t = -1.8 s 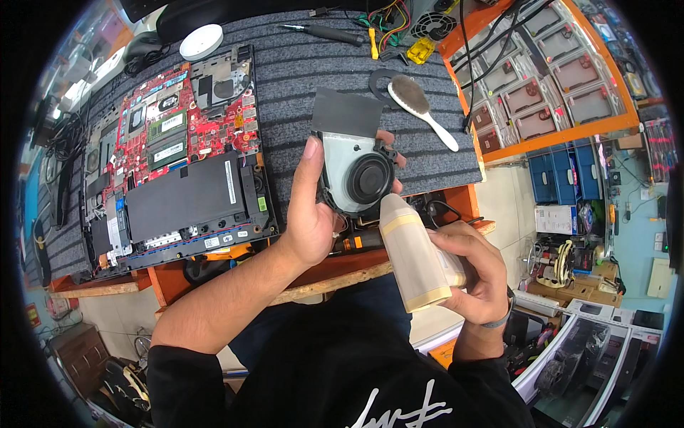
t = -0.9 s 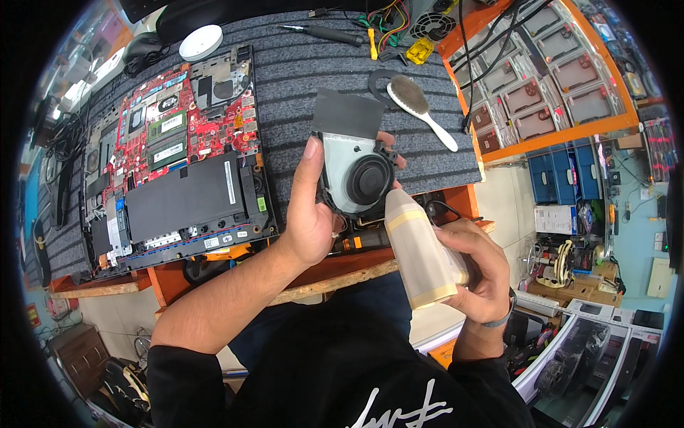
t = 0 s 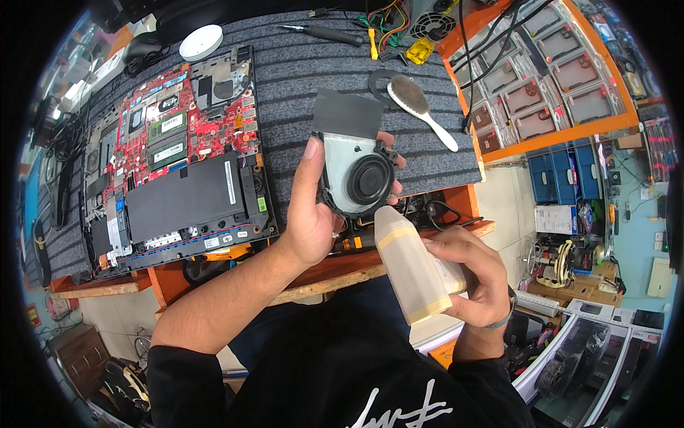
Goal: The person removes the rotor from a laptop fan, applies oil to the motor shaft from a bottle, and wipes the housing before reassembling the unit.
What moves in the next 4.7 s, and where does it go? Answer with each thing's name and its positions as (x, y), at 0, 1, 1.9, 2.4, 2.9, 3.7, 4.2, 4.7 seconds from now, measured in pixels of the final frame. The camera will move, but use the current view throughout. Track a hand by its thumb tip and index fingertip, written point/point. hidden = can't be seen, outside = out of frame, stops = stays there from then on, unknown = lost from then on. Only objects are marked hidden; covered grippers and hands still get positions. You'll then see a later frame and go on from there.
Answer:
beige handheld air blower: (415, 267) (415, 267) (414, 267) (415, 265) (414, 264) (451, 236) (454, 233) (457, 231)
right hand: (433, 311)/(429, 244) (433, 311)/(428, 245) (433, 309)/(429, 243) (432, 312)/(428, 244) (432, 312)/(429, 243) (470, 284)/(452, 215) (479, 279)/(447, 220) (478, 279)/(454, 207)

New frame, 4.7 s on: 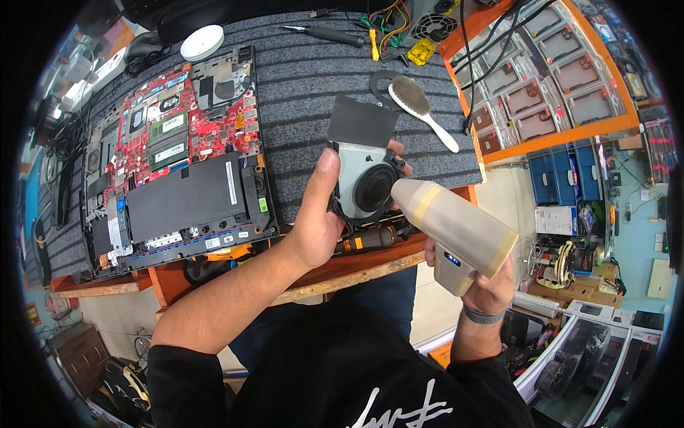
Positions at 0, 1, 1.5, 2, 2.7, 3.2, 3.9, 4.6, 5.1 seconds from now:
silver and black laptop fan housing: (359, 163) (360, 163) (360, 163) (371, 167) (369, 166) (370, 164) (376, 170) stops
beige handheld air blower: (457, 231) (440, 241) (437, 246) (443, 243) (459, 227) (479, 214) stops
left hand: (314, 142)/(391, 140) (317, 142)/(391, 138) (315, 144)/(391, 139) (339, 154)/(401, 152) (333, 150)/(398, 145) (334, 146)/(401, 150) (342, 155)/(405, 157) stops
right hand: (477, 279)/(454, 207) (464, 287)/(438, 230) (463, 291)/(436, 233) (469, 285)/(441, 230) (498, 262)/(445, 218) (523, 236)/(462, 207) unknown

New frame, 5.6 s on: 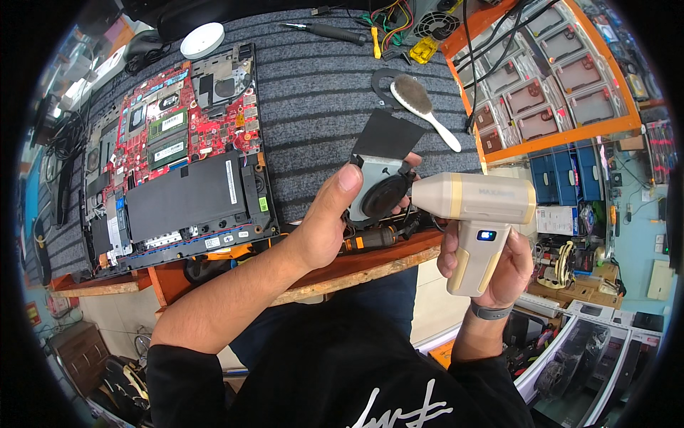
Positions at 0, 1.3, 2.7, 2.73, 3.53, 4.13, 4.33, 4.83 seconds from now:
silver and black laptop fan housing: (378, 170) (373, 164) (352, 151) (353, 151) (363, 157) (364, 157) (365, 157) (354, 154)
round black fan rotor: (385, 196) (381, 191) (375, 177) (375, 178) (381, 188) (382, 187) (381, 189) (376, 180)
beige handheld air blower: (477, 210) (469, 206) (424, 162) stops
left hand: (347, 157)/(406, 156) (335, 148)/(404, 152) (298, 128)/(393, 134) (298, 129)/(393, 132) (312, 139)/(397, 139) (323, 137)/(401, 142) (313, 138)/(397, 141) (305, 130)/(387, 131)
right hand: (519, 228)/(463, 202) (512, 230)/(450, 207) (435, 196)/(446, 179) (428, 199)/(439, 182) (386, 214)/(400, 180) (416, 232)/(400, 213) (416, 213)/(406, 182) (376, 246)/(375, 184)

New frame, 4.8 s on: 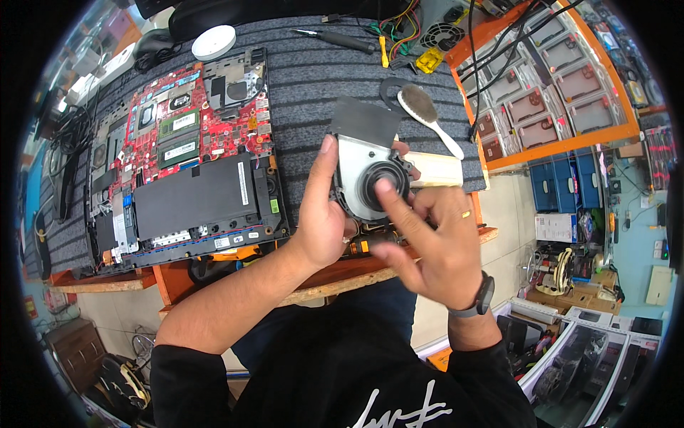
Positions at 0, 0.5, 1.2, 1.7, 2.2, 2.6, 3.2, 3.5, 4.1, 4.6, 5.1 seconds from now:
silver and black laptop fan housing: (364, 160) (369, 160) (376, 166) (368, 161) (368, 161) (366, 160) (367, 162) (374, 167) (378, 167) (384, 172) (370, 166)
round black fan rotor: (385, 186) (387, 189) (392, 196) (387, 191) (387, 190) (385, 188) (386, 191) (391, 196) (394, 200) (396, 205) (449, 201)
left hand: (318, 136)/(395, 139) (327, 137)/(403, 146) (328, 140)/(405, 146) (315, 132)/(397, 138) (316, 132)/(399, 136) (317, 131)/(406, 146) (322, 136)/(404, 140) (328, 140)/(409, 148) (327, 143)/(407, 149) (347, 152)/(413, 158) (323, 136)/(408, 150)
right hand: (383, 250)/(384, 190) (404, 227)/(415, 176) (409, 224)/(409, 193) (426, 221)/(421, 209) (435, 220)/(427, 221) (474, 222)/(462, 254) (436, 216)/(423, 198) (431, 218)/(431, 225) (394, 232)/(410, 176) (396, 230)/(409, 180) (437, 235)/(457, 171)

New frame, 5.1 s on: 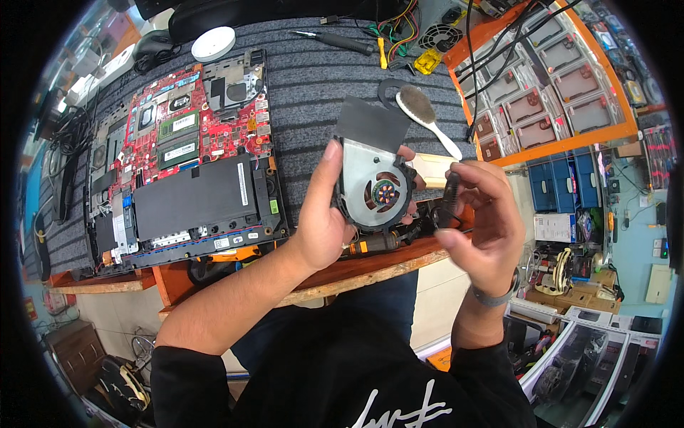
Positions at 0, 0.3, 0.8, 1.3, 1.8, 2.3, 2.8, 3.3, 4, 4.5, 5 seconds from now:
silver and black laptop fan housing: (370, 165) (363, 164) (361, 164) (361, 164) (367, 166) (370, 166) (370, 166) (366, 168) (362, 162) (343, 149) (339, 150)
round black fan rotor: (449, 200) (481, 211) (477, 210) (481, 202) (490, 211) (500, 225) (469, 221) (413, 104) (348, 90) stops
yellow oil bottle with black nozzle: (427, 60) (427, 60) (427, 60) (427, 60) (427, 60) (427, 60) (427, 60) (427, 60) (430, 64) (449, 85) (450, 120)
left hand: (324, 136)/(408, 149) (316, 130)/(405, 148) (307, 133)/(401, 147) (306, 133)/(400, 146) (314, 134)/(407, 149) (314, 135)/(411, 152) (316, 135)/(411, 151) (315, 135)/(409, 157) (317, 133)/(406, 147) (288, 125)/(381, 128) (283, 129)/(375, 126)
right hand: (437, 234)/(457, 170) (515, 239)/(460, 171) (515, 226)/(452, 169) (517, 212)/(461, 167) (526, 234)/(471, 169) (531, 259)/(484, 177) (469, 258)/(481, 174) (415, 125)/(421, 87) (438, 66)/(455, 57) (442, 91)/(446, 71) (460, 133)/(448, 86)

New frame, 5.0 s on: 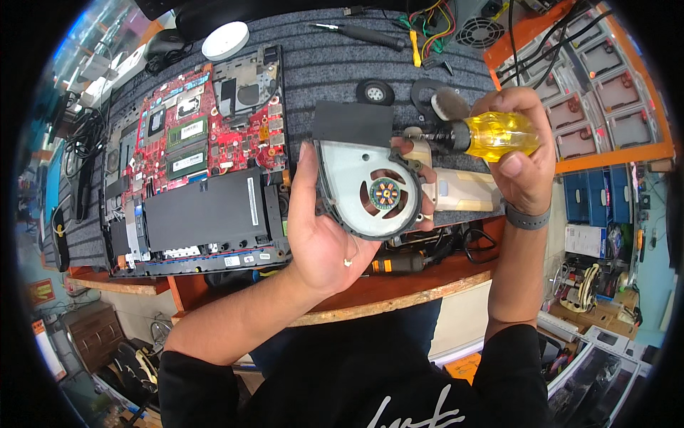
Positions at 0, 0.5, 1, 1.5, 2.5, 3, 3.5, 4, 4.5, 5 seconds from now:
yellow oil bottle with black nozzle: (492, 137) (459, 133) (456, 134) (456, 134) (456, 134) (456, 135) (456, 135) (456, 135) (456, 135) (518, 90)
right hand: (504, 158)/(491, 95) (485, 125)/(448, 97) (478, 122)/(444, 96) (477, 124)/(444, 97) unknown

